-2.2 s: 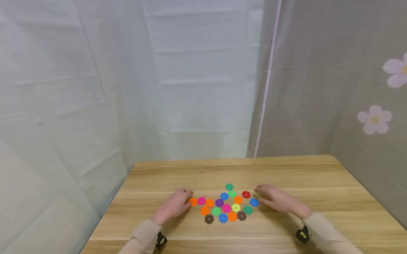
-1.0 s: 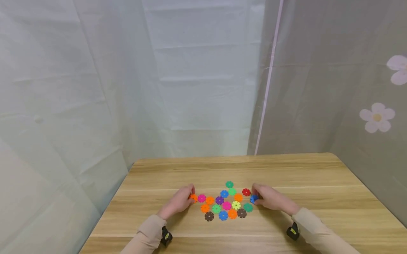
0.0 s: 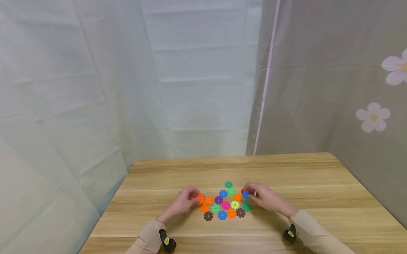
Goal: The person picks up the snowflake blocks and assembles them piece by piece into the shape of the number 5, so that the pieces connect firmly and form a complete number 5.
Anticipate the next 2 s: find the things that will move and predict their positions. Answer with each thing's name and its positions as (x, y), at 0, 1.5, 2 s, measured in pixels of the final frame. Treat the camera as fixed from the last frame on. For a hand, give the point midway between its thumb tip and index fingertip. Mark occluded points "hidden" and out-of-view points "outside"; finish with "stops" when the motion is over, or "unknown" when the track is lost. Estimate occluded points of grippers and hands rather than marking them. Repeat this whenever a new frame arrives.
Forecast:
orange snowflake block: (200, 199) (214, 204) (219, 204)
blue snowflake block: (246, 195) (237, 200) (233, 200)
left hand: (194, 200) (209, 202) (212, 202)
right hand: (239, 196) (229, 201) (226, 201)

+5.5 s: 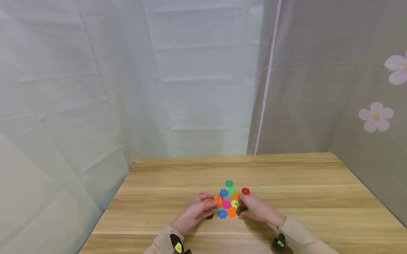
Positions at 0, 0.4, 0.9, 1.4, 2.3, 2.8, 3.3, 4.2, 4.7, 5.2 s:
orange snowflake block: (218, 201) (218, 201) (219, 200) (221, 201) (220, 201) (218, 203) (219, 207) (216, 206) (215, 200) (216, 191)
brown snowflake block: (240, 210) (236, 206) (230, 203) (228, 202) (228, 201) (232, 198) (231, 198) (229, 200) (227, 204) (226, 203)
left hand: (210, 201) (211, 201) (214, 202) (215, 202) (214, 202) (212, 205) (213, 210) (212, 210) (209, 202) (215, 205)
right hand: (233, 213) (228, 208) (223, 204) (221, 203) (221, 204) (222, 199) (223, 197) (220, 200) stops

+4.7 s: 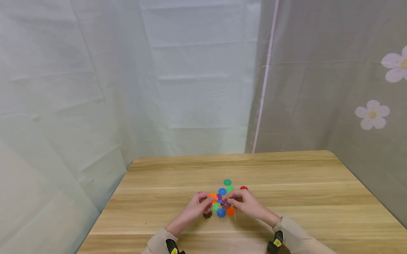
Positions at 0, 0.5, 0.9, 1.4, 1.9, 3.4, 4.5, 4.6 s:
orange snowflake block: (213, 198) (214, 190) (213, 191) (210, 191) (208, 190) (208, 188) (207, 184) (207, 183)
blue snowflake block: (219, 201) (217, 197) (216, 197) (214, 198) (213, 197) (214, 192) (213, 189) (213, 188)
brown snowflake block: (225, 202) (224, 201) (223, 201) (218, 200) (217, 200) (219, 197) (218, 192) (217, 191)
orange snowflake block: (230, 211) (230, 211) (230, 211) (230, 211) (230, 210) (224, 199) (223, 196) (222, 195)
left hand: (208, 201) (214, 204) (215, 205) (213, 206) (211, 205) (213, 201) (213, 196) (213, 196)
right hand: (218, 201) (219, 199) (218, 201) (223, 212) (224, 212) (218, 203) stops

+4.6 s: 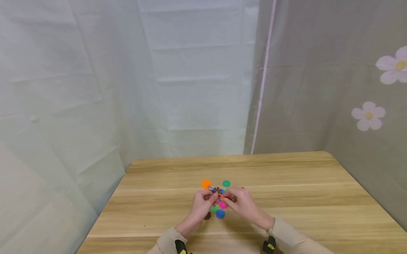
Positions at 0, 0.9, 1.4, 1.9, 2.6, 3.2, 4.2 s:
yellow snowflake block: hidden (232, 203) (233, 204) (232, 205) (227, 203) (226, 203) (222, 206)
right hand: (216, 202) (226, 205) (226, 207) (224, 203) (219, 201) (218, 202) (216, 205)

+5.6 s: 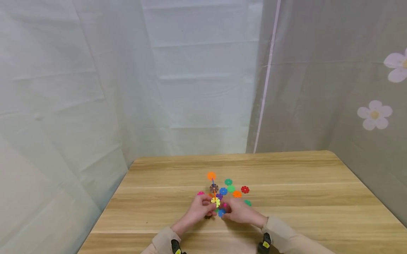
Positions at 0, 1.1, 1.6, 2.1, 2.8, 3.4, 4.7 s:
blue snowflake block: (222, 212) (225, 203) (225, 203) (224, 203) (222, 199) (221, 201) (220, 202)
right hand: (214, 215) (218, 204) (217, 206) (217, 206) (215, 203) (219, 204) (219, 206)

